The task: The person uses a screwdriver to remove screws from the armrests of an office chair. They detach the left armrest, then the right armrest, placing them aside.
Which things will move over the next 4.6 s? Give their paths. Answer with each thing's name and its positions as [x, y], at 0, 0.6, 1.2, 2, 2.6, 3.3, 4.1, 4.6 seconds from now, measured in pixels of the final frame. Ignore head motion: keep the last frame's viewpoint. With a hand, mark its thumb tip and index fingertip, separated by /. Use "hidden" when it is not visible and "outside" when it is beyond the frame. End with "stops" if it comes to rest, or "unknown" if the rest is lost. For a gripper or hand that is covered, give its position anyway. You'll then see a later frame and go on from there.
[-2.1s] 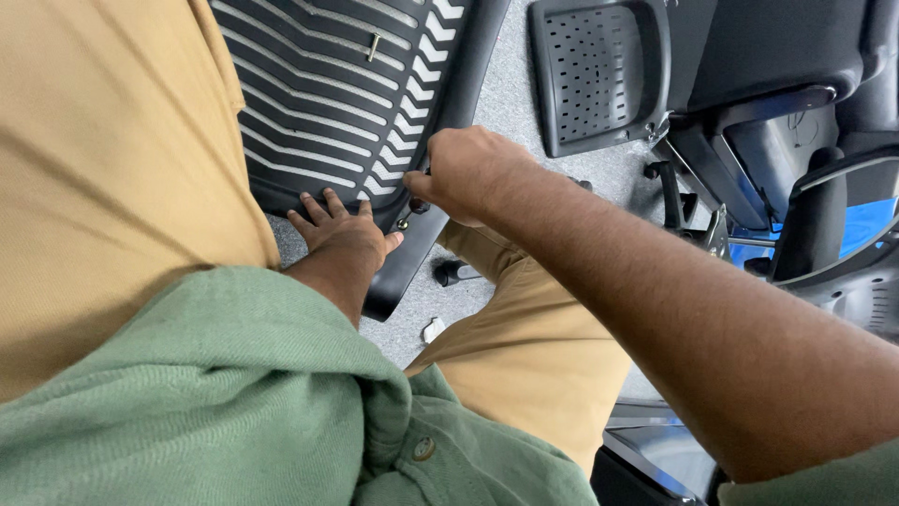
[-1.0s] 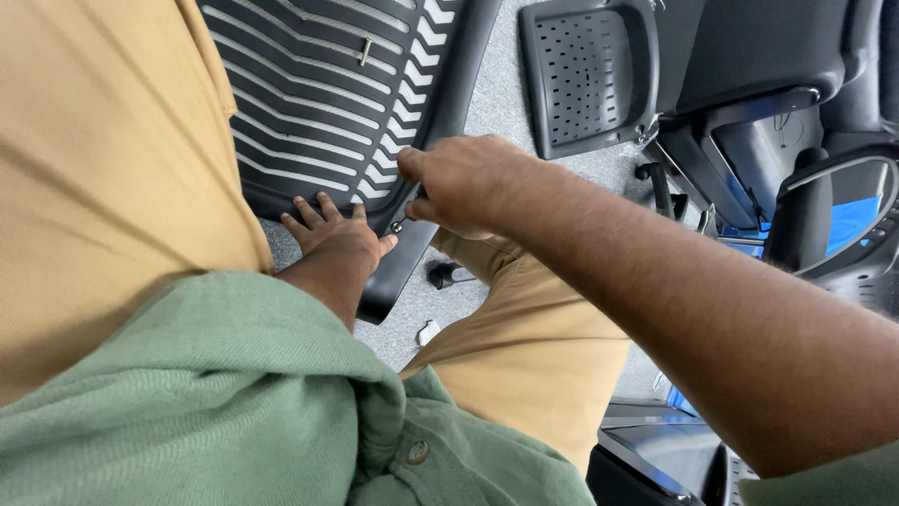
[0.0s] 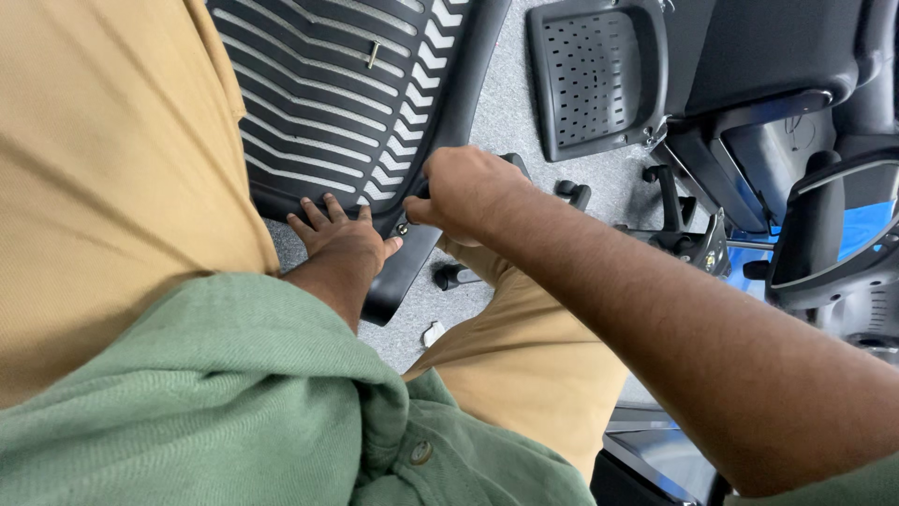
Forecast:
black-handled screwdriver: [414, 215] [421, 213] [423, 218] [433, 228] [439, 229] [450, 234] [458, 244] [428, 234]
right hand: [411, 213]/[441, 201] [425, 232]/[427, 202] [416, 197]/[451, 194] [433, 245]/[468, 245] [445, 255]/[463, 235] [446, 246]/[475, 253] [464, 261]/[482, 249] [435, 262]/[461, 253]

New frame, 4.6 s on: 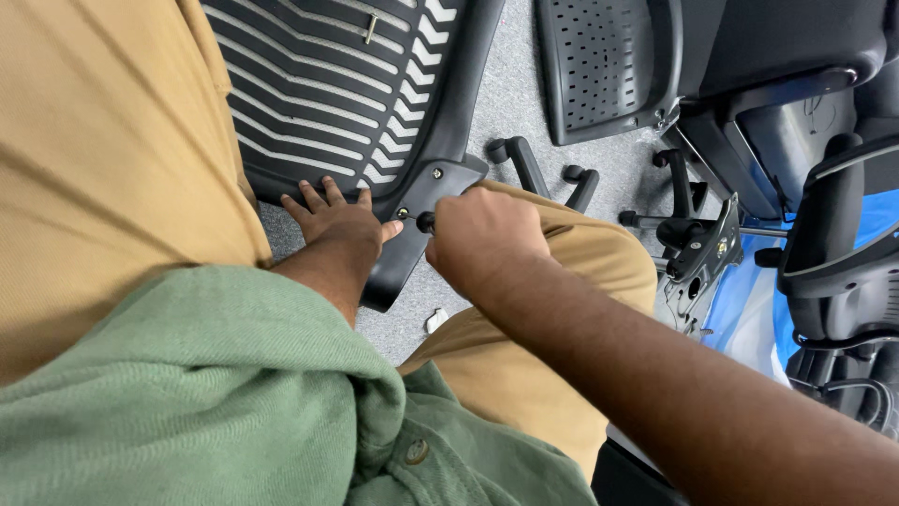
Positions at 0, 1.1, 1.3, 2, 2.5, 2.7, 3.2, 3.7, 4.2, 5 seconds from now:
black-handled screwdriver: [427, 222] [403, 257] [395, 255] [401, 273] [395, 274] [397, 275] [393, 270] [402, 261] [421, 250] [423, 256]
right hand: [434, 252]/[461, 243] [411, 240]/[392, 264] [400, 232]/[388, 266] [412, 254]/[386, 268] [408, 257]/[383, 264] [397, 245]/[376, 259] [398, 240]/[374, 250] [414, 243]/[386, 247] [420, 214]/[396, 238] [424, 231]/[394, 244]

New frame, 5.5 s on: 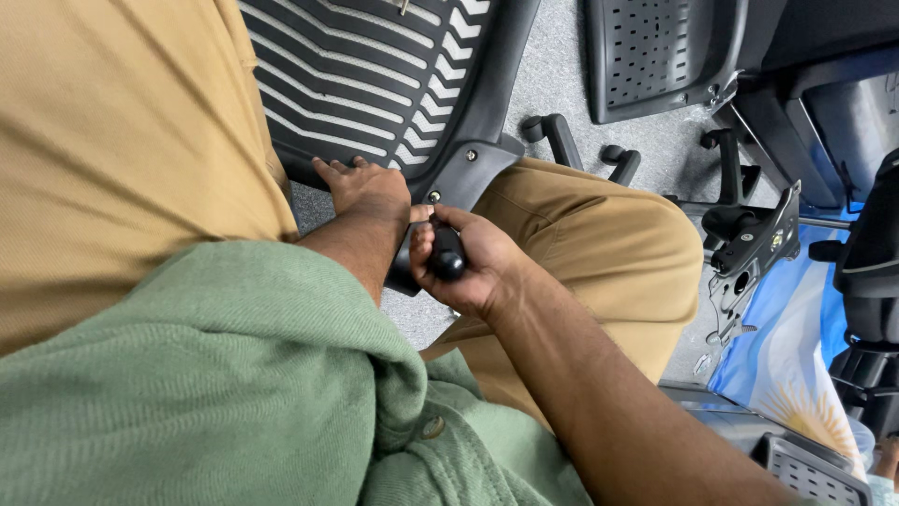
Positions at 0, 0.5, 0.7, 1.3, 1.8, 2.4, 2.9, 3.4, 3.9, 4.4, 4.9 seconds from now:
right hand: [433, 203]/[416, 216] [434, 209]/[420, 220] [444, 214]/[425, 228] [431, 202]/[419, 213] [441, 217]/[407, 222] [430, 211]/[419, 231] [437, 231]/[409, 238] [435, 212]/[427, 237] [444, 226]/[427, 239] [434, 204]/[417, 218] [448, 224]/[424, 230]

